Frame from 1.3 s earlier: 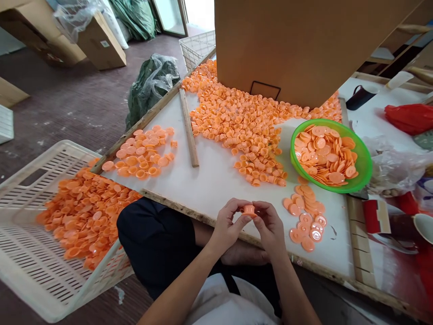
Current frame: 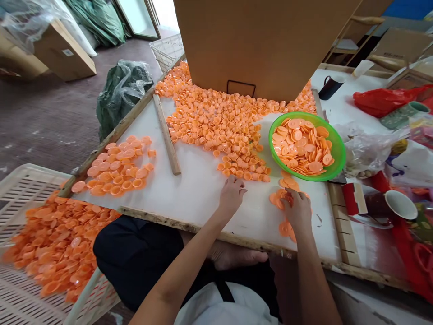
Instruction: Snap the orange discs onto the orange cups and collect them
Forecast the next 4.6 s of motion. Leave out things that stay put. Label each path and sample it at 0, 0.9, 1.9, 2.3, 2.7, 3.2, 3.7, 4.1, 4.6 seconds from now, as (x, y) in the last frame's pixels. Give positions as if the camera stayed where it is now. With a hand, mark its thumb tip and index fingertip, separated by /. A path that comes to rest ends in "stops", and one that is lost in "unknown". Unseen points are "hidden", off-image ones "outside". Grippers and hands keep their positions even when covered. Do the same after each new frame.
small orange cup: hidden (226, 208) (236, 209) (239, 211) (237, 216) (231, 212) (209, 200) hidden hidden
orange disc: hidden (288, 200) (240, 213) (239, 217) (237, 221) (233, 215) (209, 201) hidden hidden
left hand: (244, 189)/(244, 187) (224, 206)/(223, 199) (234, 212)/(233, 202) (239, 221)/(236, 205) (237, 225)/(236, 213) (231, 216)/(229, 208) (208, 202)/(205, 196) (200, 188)/(199, 179) (235, 187)/(235, 188)
right hand: (284, 198)/(285, 190) (285, 200)/(290, 197) (239, 213)/(237, 202) (240, 217)/(241, 205) (238, 225)/(239, 214) (232, 219)/(233, 208) (245, 210)/(246, 198) (280, 198)/(277, 189) (278, 202)/(280, 193)

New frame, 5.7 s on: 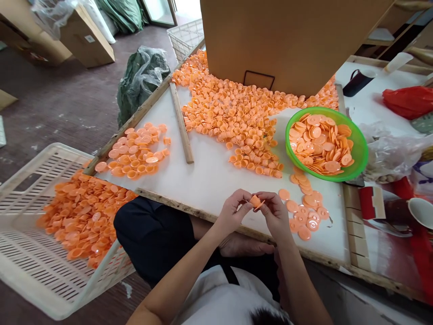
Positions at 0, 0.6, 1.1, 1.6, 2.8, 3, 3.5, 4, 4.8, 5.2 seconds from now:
small orange cup: (255, 201) (254, 209) (252, 205) (243, 201) hidden hidden hidden hidden hidden hidden
orange disc: (258, 206) (256, 215) (253, 207) (245, 202) hidden hidden hidden hidden hidden hidden
small orange cup: hidden hidden hidden hidden (250, 190) (251, 196) (252, 204) (250, 205) hidden hidden
orange disc: (283, 194) (283, 194) (283, 194) (283, 194) (257, 197) (255, 201) (254, 209) (251, 207) hidden hidden
left hand: (254, 206)/(255, 204) (254, 214)/(255, 211) (254, 211)/(252, 209) (241, 200)/(241, 198) (248, 189)/(248, 194) (250, 196)/(249, 202) (252, 212)/(252, 203) (251, 209)/(251, 206) (197, 172)/(194, 164) (232, 163)/(232, 165)
right hand: (261, 203)/(259, 199) (255, 214)/(258, 207) (255, 206)/(255, 204) (247, 207)/(252, 190) (260, 197)/(263, 196) (255, 199)/(257, 197) (253, 210)/(254, 201) (253, 206)/(253, 203) (290, 205)/(292, 198) (287, 201)/(292, 193)

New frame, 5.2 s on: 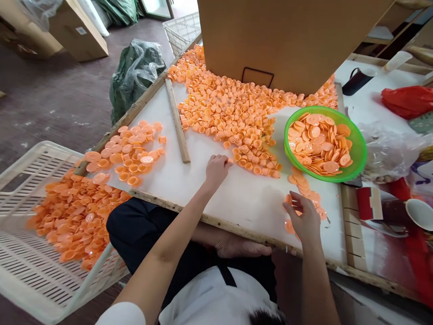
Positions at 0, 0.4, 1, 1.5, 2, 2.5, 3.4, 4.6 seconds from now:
small orange cup: (230, 162) (247, 194) (248, 203) (243, 208) (245, 214) (243, 205) (170, 179) hidden
orange disc: (289, 200) (253, 196) (253, 203) (248, 210) (245, 218) (245, 209) (170, 180) hidden
orange disc: hidden (289, 207) (289, 207) (289, 207) (289, 207) (289, 207) (289, 209) (256, 205)
left hand: (230, 163)/(230, 165) (247, 196)/(248, 199) (246, 207)/(250, 209) (251, 217)/(246, 214) (243, 220)/(245, 211) (240, 211)/(243, 208) (175, 183)/(169, 174) (249, 205)/(252, 196)
right hand: (285, 202)/(290, 193) (254, 201)/(255, 188) (250, 210)/(254, 199) (249, 214)/(251, 206) (249, 219)/(247, 209) (240, 215)/(245, 201) (279, 205)/(282, 199) (256, 204)/(259, 200)

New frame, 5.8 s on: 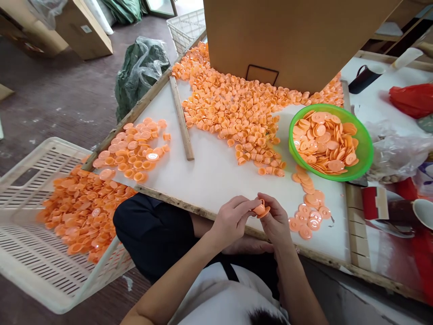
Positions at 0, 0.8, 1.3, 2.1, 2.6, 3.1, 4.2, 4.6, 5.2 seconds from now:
small orange cup: (259, 209) (251, 208) (245, 200) hidden hidden hidden hidden hidden hidden
orange disc: (264, 212) (253, 213) (246, 202) hidden hidden hidden hidden hidden hidden
bunch of orange cups: hidden hidden (266, 157) (266, 157) (266, 157) (254, 153) (246, 168) stops
small orange cup: hidden hidden hidden hidden hidden hidden hidden (248, 189) (251, 202)
orange disc: hidden hidden hidden hidden hidden hidden (300, 184) (289, 192) (255, 205)
left hand: (251, 212)/(263, 203) (249, 214)/(255, 205) (244, 201)/(244, 196) (172, 161)/(160, 149) (256, 154)/(253, 138) (252, 150)/(249, 135) (244, 190)/(250, 185) (252, 190)/(247, 193) (250, 198)/(247, 203)
right hand: (261, 210)/(260, 197) (252, 215)/(256, 207) (244, 206)/(244, 194) (291, 181)/(294, 169) (288, 187)/(292, 176) (253, 163)/(261, 144) (298, 185)/(300, 176) (291, 190)/(291, 191) (255, 205)/(260, 204)

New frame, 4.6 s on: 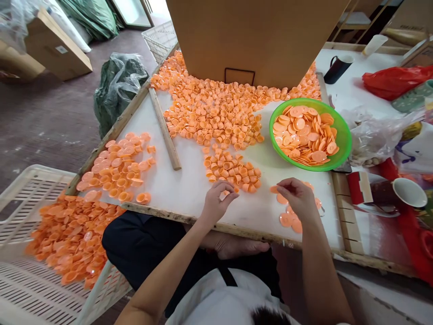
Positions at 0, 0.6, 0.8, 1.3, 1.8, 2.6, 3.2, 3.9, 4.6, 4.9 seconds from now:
small orange cup: (234, 192) (236, 205) (237, 206) (238, 213) (235, 214) (231, 208) (204, 196) hidden hidden hidden
orange disc: (275, 190) (241, 208) (239, 210) (239, 219) (236, 220) (232, 210) (205, 197) hidden hidden hidden
small orange cup: hidden hidden hidden hidden hidden hidden hidden (224, 191) (237, 211) (235, 214)
orange disc: hidden hidden hidden hidden hidden hidden hidden (280, 203) (240, 216) (236, 219)
left hand: (237, 193)/(234, 196) (234, 202)/(233, 208) (234, 203)/(233, 208) (234, 217)/(238, 207) (235, 223)/(234, 213) (234, 212)/(232, 210) (205, 198)/(202, 196) (225, 186)/(225, 182) (234, 212)/(236, 217) (235, 222)/(236, 214)
right hand: (276, 187)/(277, 188) (240, 209)/(246, 207) (241, 209)/(244, 209) (241, 217)/(245, 208) (239, 226)/(238, 209) (234, 207)/(234, 208) (253, 203)/(257, 193) (279, 201)/(283, 201) (239, 216)/(238, 205) (237, 222)/(237, 209)

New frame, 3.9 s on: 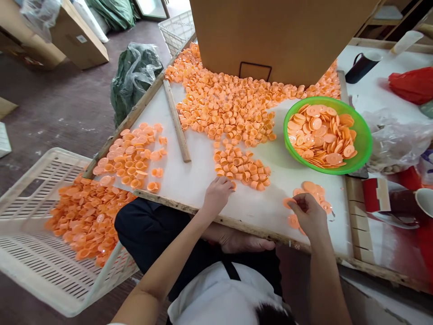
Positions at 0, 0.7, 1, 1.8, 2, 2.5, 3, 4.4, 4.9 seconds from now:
small orange cup: (233, 186) (246, 207) (244, 209) (240, 205) (218, 188) hidden hidden hidden hidden
orange disc: (289, 203) (250, 211) (246, 214) (242, 209) (219, 190) hidden hidden hidden hidden
small orange cup: hidden hidden hidden hidden hidden hidden (214, 177) (237, 207) (241, 216)
orange disc: hidden (300, 195) (300, 195) (300, 195) (300, 195) (298, 194) (287, 195) (236, 211) (238, 225)
left hand: (235, 181)/(234, 177) (244, 207)/(245, 212) (245, 216)/(245, 209) (241, 208)/(243, 210) (215, 192)/(212, 190) (213, 177)/(214, 173) (215, 181)/(214, 175) (234, 214)/(240, 203) (241, 226)/(240, 211)
right hand: (288, 200)/(292, 201) (248, 212)/(248, 200) (246, 217)/(247, 204) (238, 214)/(241, 203) (256, 203)/(260, 190) (296, 194)/(297, 187) (289, 194)/(289, 190) (240, 207)/(243, 203) (242, 221)/(242, 210)

